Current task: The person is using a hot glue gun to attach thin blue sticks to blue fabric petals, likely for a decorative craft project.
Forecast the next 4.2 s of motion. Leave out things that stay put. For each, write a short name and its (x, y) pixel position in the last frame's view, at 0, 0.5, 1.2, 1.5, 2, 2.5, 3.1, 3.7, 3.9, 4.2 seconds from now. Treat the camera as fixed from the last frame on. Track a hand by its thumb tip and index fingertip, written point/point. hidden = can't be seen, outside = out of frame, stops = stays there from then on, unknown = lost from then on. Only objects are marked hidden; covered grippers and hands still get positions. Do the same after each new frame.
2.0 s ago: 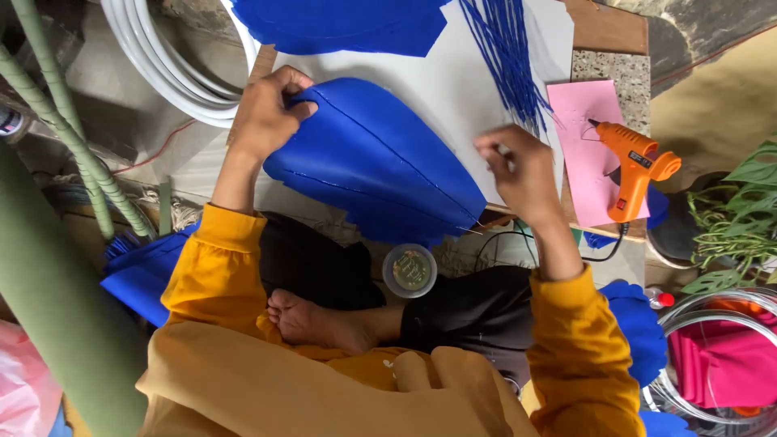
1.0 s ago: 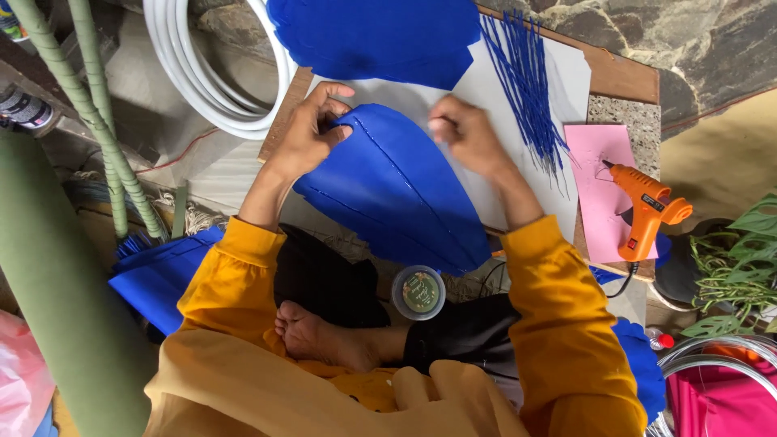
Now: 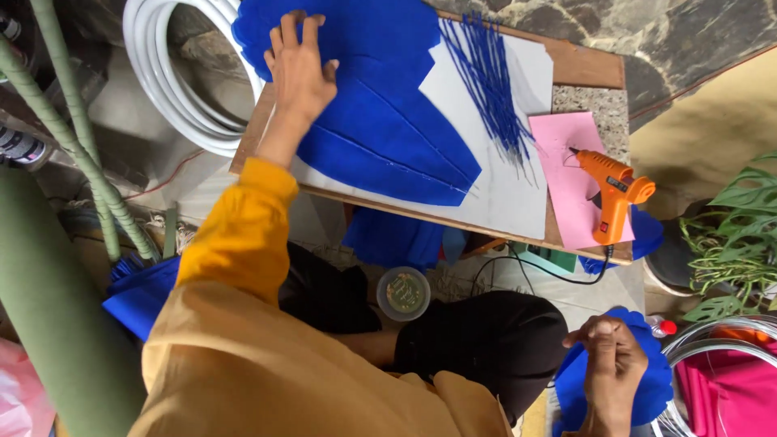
left hand: (332, 66)/(322, 21) (458, 319)/(472, 318) (440, 310)/(434, 320) (327, 249)/(332, 254) (432, 326)/(431, 334) (427, 328)/(432, 334) (380, 294)/(384, 295) (379, 288)/(388, 290) (403, 312)/(407, 307) (406, 335)/(400, 342)
right hand: (602, 324)/(589, 339) (448, 325)/(446, 324) (441, 327)/(451, 308) (570, 341)/(594, 347) (418, 340)/(423, 327) (406, 364)/(404, 340) (522, 219)/(522, 221) (378, 315)/(369, 294) (389, 337)/(373, 306) (371, 366)/(361, 339)

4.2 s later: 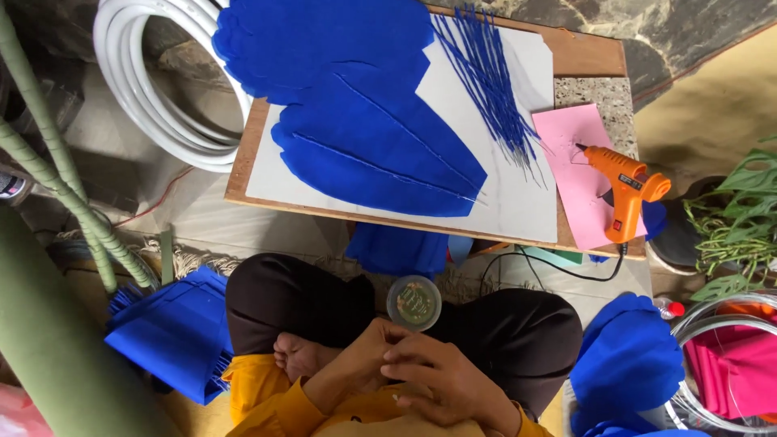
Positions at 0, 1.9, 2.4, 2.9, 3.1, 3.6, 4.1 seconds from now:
left hand: (424, 352)/(419, 361) (372, 285)/(397, 290) (348, 259)/(358, 254) (312, 259)/(321, 248) (367, 266)/(383, 274) (442, 329)/(441, 328) (433, 349)/(436, 350)
right hand: (395, 396)/(382, 368) (521, 357)/(500, 365) (704, 346)/(674, 320) unknown

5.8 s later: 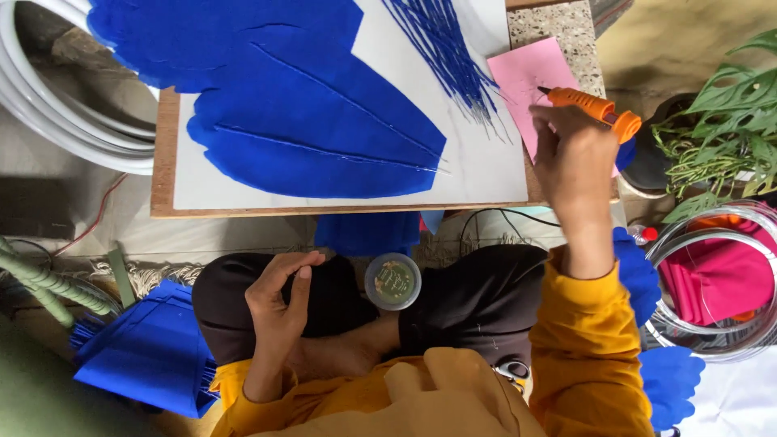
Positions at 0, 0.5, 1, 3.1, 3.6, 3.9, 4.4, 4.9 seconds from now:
blue fabric petal with ribs: (312, 121) (312, 121) (312, 121) (312, 121) (312, 121) (312, 121) (328, 155) (330, 144)
thin blue stick: hidden hidden hidden (668, 70) (483, 141) (417, 124) (361, 126) (341, 141)
left hand: (307, 263)/(320, 252) (335, 246)/(347, 238) (337, 242)/(349, 236) unknown
right hand: (538, 118)/(528, 112) (560, 80)/(543, 67) (475, 56)/(477, 57) (626, 212)/(628, 209) (515, 221)/(521, 208) (459, 191)/(466, 192) (410, 173)/(410, 168) (395, 184)/(392, 178)

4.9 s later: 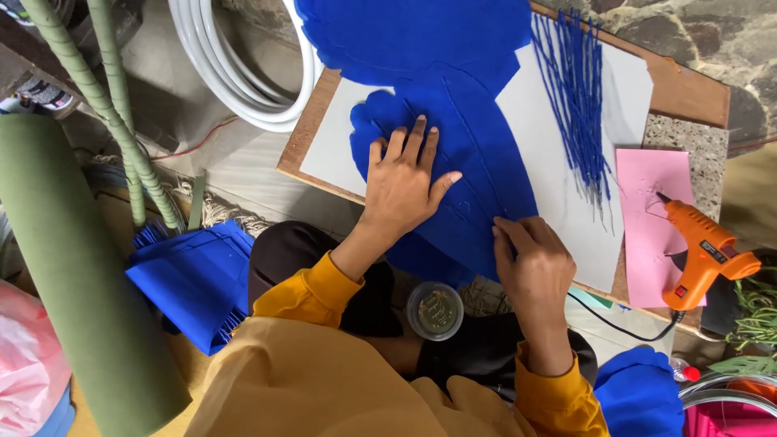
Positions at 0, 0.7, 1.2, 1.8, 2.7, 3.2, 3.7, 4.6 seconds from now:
thin blue stick: (452, 168) (446, 160) (444, 158) (463, 180) stops
left hand: (462, 173)/(433, 131) (455, 165)/(432, 124) (432, 160)/(434, 123) (429, 162)/(431, 126) (433, 160)/(437, 126) stops
right hand: (498, 227)/(496, 220) (493, 226)/(492, 218) (472, 209)/(462, 197) outside/(672, 427) (604, 421)/(586, 432) (547, 291)/(540, 281) (546, 288)/(542, 277) (547, 282)/(542, 277)

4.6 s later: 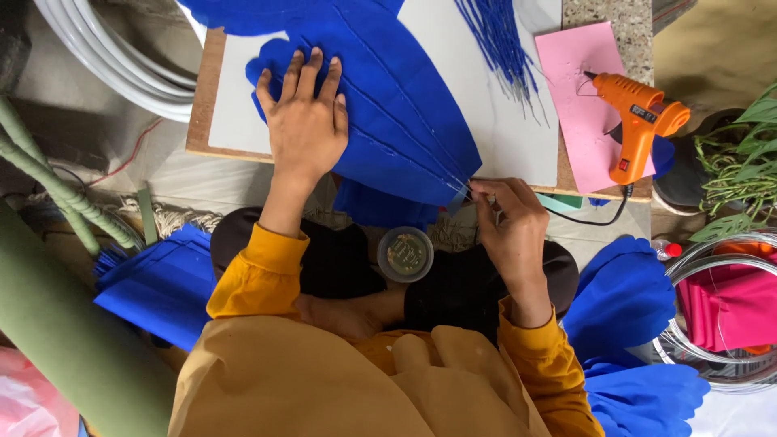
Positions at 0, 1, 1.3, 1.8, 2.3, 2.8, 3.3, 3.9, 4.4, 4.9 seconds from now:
left hand: (341, 96)/(336, 59) (339, 97)/(332, 63) (339, 97)/(328, 59) (340, 94)/(327, 58) (373, 91)/(326, 63) (398, 108)/(326, 60) stops
right hand: (478, 190)/(471, 186) (484, 194)/(461, 188) (484, 201)/(463, 187) (485, 200)/(458, 181) (487, 194)/(461, 177) (478, 191)/(470, 187) (482, 190)/(480, 186) (574, 53)/(558, 49) (527, 92)/(517, 79) (542, 84)/(527, 79)

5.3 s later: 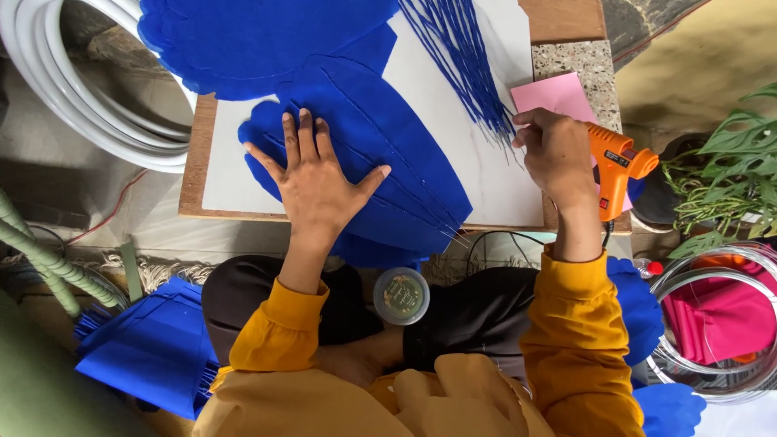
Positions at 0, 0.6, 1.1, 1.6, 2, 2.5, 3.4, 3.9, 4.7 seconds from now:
thin blue stick: (471, 70) (463, 83) (345, 150) (347, 149) (350, 153) (357, 155) (386, 177) stops
left hand: (391, 165)/(318, 120) (390, 162)/(313, 120) (383, 166)/(315, 120) (378, 167)/(314, 122) (377, 167)/(317, 123) (372, 162)/(318, 123) (384, 158)/(322, 119) (386, 158)/(323, 121) (391, 163)/(325, 121)
right hand: (537, 134)/(514, 123) (523, 141)/(509, 133) (405, 205)/(399, 193) (411, 203)/(402, 189) (414, 209)/(403, 193) (413, 208)/(402, 192) (546, 246)/(547, 234) (474, 246)/(471, 241) (480, 247)/(466, 240)

